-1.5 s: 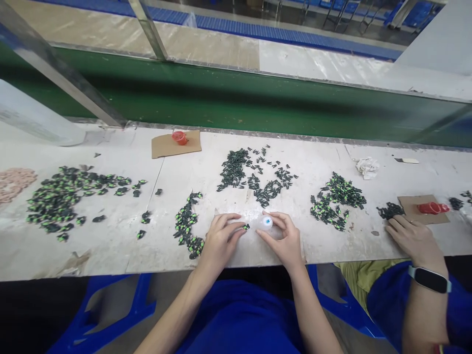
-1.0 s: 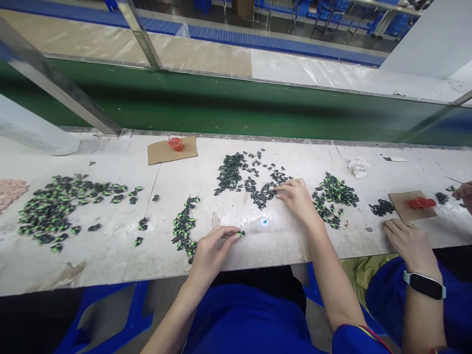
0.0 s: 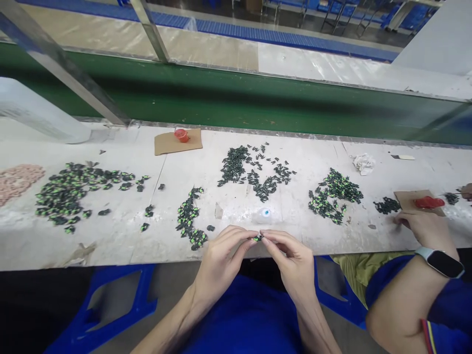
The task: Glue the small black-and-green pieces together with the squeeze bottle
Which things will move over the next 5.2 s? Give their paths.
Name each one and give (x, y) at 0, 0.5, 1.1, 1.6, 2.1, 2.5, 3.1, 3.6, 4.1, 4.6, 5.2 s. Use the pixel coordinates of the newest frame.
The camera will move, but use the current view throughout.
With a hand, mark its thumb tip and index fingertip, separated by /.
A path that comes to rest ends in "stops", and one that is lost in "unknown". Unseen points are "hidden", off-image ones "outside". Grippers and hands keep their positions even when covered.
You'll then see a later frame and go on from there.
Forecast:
black-and-green piece: (257, 239) (259, 241) (267, 240) hidden hidden hidden hidden hidden hidden hidden hidden
black-and-green piece: hidden hidden hidden (210, 225) (238, 224) stops
left hand: (252, 239)/(260, 237) (256, 243)/(263, 240) (264, 244)/(267, 231) (211, 225)/(215, 224) (238, 224)/(242, 226) (233, 225)/(236, 220) stops
right hand: (265, 240)/(260, 239) (264, 243)/(262, 242) (275, 241)/(275, 235) (294, 210)/(300, 197) (260, 226)/(269, 218) (267, 216)/(267, 219) (259, 218)/(263, 224) (259, 217)/(264, 225) (259, 217)/(265, 225) (259, 218)/(265, 225) (262, 217)/(275, 217)

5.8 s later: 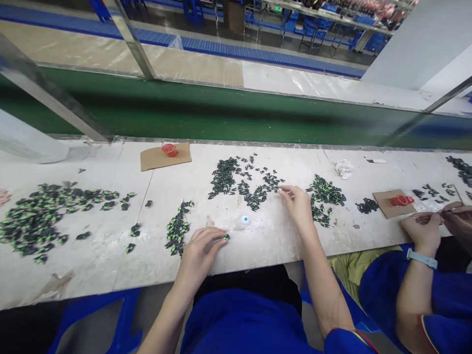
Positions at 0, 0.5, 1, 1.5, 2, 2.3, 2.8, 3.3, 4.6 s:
black-and-green piece: (226, 237) (238, 244) (247, 247) (255, 247) (262, 249) (267, 248) hidden hidden hidden
tiny dark piece: (280, 189) (275, 206) (250, 243) hidden hidden hidden hidden hidden hidden
left hand: (224, 239)/(228, 238) (234, 246)/(238, 244) (245, 251)/(253, 245) (253, 252)/(259, 247) (258, 254)/(266, 249) (264, 254)/(271, 251) (264, 282)/(277, 263) (253, 300)/(266, 279) (188, 207)/(196, 210)
right hand: (279, 193)/(276, 192) (274, 206)/(271, 206) (251, 246)/(248, 244) (258, 250)/(255, 247) (264, 253)/(265, 244) (266, 253)/(270, 247) (294, 189)/(293, 182) (231, 187)/(225, 173) (237, 226)/(240, 215)

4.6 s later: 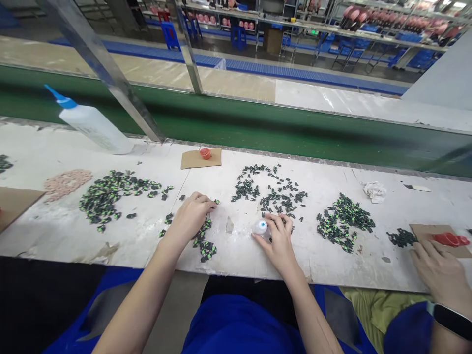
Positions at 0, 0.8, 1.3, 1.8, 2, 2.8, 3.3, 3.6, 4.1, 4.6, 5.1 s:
small squeeze bottle with blue nozzle: (260, 229) (290, 243) (284, 242) (282, 242) (283, 242) (282, 243) (286, 231) (252, 221) (255, 225) stops
black-and-green piece: (216, 202) (255, 241) (256, 241) (256, 242) (256, 242) (256, 242) (255, 242) (248, 245) (252, 245) (259, 249) (262, 251)
tiny dark piece: hidden hidden hidden hidden hidden hidden hidden hidden (270, 242) (261, 246) hidden
left hand: (212, 207)/(218, 211) (254, 243)/(258, 237) (252, 242)/(256, 238) (252, 242)/(255, 239) (252, 241)/(255, 239) (252, 241)/(255, 239) (253, 242)/(257, 238) (245, 242)/(250, 243) (249, 247)/(253, 244) (256, 250)/(261, 248) (259, 252)/(265, 251)
right hand: (253, 233)/(258, 223) (289, 241)/(289, 246) (283, 241)/(284, 249) (282, 240)/(283, 248) (282, 240)/(283, 249) (282, 240)/(284, 250) (280, 241)/(289, 238) (249, 230)/(256, 215) (272, 239)/(269, 244) (264, 251)/(260, 250) (268, 254)/(265, 254)

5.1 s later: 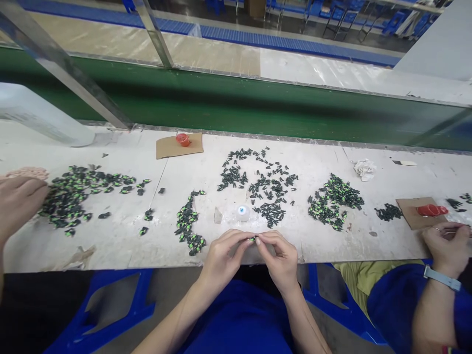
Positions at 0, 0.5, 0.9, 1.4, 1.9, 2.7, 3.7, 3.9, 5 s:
small squeeze bottle with blue nozzle: (242, 213) (242, 213) (242, 213) (242, 213) (242, 213) (287, 229) (271, 230) (271, 229) (280, 230)
black-and-green piece: (252, 239) (257, 241) (260, 244) (306, 216) hidden hidden hidden hidden hidden
left hand: (249, 240)/(256, 238) (257, 245)/(256, 236) (258, 248)/(256, 238) (219, 230)/(222, 227) (192, 211)/(201, 212) (246, 232)/(246, 234) (241, 231)/(244, 228) stops
right hand: (259, 241)/(255, 241) (262, 244)/(267, 240) (263, 250)/(272, 242) (305, 223)/(304, 220) (241, 224)/(247, 205) (287, 226)/(281, 222) (269, 227)/(269, 233) (269, 227)/(269, 234) (279, 227)/(279, 231)

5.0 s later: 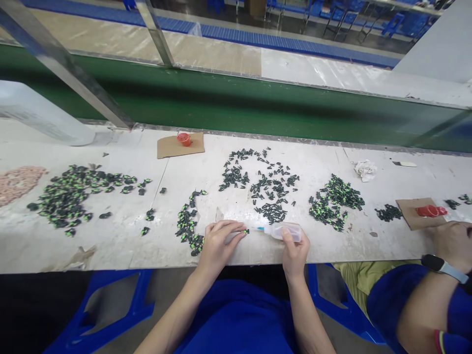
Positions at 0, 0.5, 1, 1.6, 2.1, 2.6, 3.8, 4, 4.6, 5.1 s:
small squeeze bottle with blue nozzle: (283, 231) (244, 233) (236, 230) (236, 230) (236, 230) (236, 230) (236, 230) (236, 230) (241, 233) (291, 232)
black-and-green piece: (246, 231) (209, 227) (201, 231) (261, 245) (263, 248) (268, 248) (318, 219) hidden hidden hidden
tiny dark piece: hidden hidden (279, 225) (269, 246) hidden hidden hidden hidden hidden hidden
left hand: (243, 232)/(246, 228) (208, 231)/(204, 222) (201, 236)/(195, 232) (255, 251)/(258, 241) (257, 251)/(263, 241) (260, 252)/(261, 229) (235, 252)/(235, 230) (191, 204)/(196, 195) (198, 196)/(206, 198) (247, 237)/(247, 236)
right hand: (282, 228)/(281, 231) (232, 242)/(245, 230) (282, 222)/(275, 223) (272, 249)/(267, 247) (270, 251)/(265, 251) (273, 253)/(271, 254) (322, 226)/(319, 222) unknown

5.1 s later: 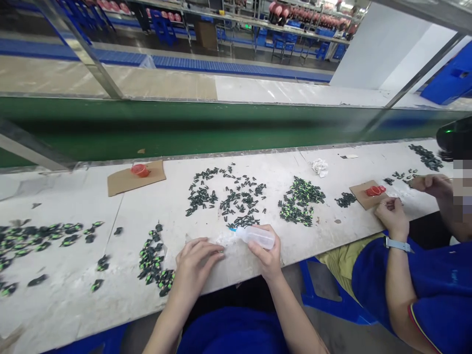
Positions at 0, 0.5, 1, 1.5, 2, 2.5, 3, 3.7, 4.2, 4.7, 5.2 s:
small squeeze bottle with blue nozzle: (256, 236) (248, 238) (241, 240) (240, 240) (242, 239) (241, 239) (248, 236) (220, 235) stops
black-and-green piece: (223, 252) (220, 251) (220, 250) (220, 249) (219, 250) (219, 249) (219, 250) (195, 253) (211, 257) (225, 255) (228, 255)
tiny dark piece: hidden hidden hidden hidden hidden hidden hidden hidden (257, 210) (235, 247) (231, 252)
left hand: (220, 253)/(222, 253) (217, 252)/(220, 248) (217, 250)/(217, 248) (217, 249)/(217, 249) (218, 249)/(217, 249) (217, 249)/(217, 248) (217, 251)/(217, 248) (191, 256)/(195, 252) (209, 261)/(214, 259) (223, 258)/(230, 252) (224, 259)/(230, 253)
right hand: (246, 244)/(251, 232) (246, 237)/(248, 239) (239, 239)/(244, 244) (238, 238)/(243, 243) (241, 236)/(244, 243) (240, 237)/(245, 244) (249, 234)/(251, 237) (236, 241)/(239, 225) (258, 205)/(261, 212) (238, 254)/(229, 247) (233, 257)/(229, 253)

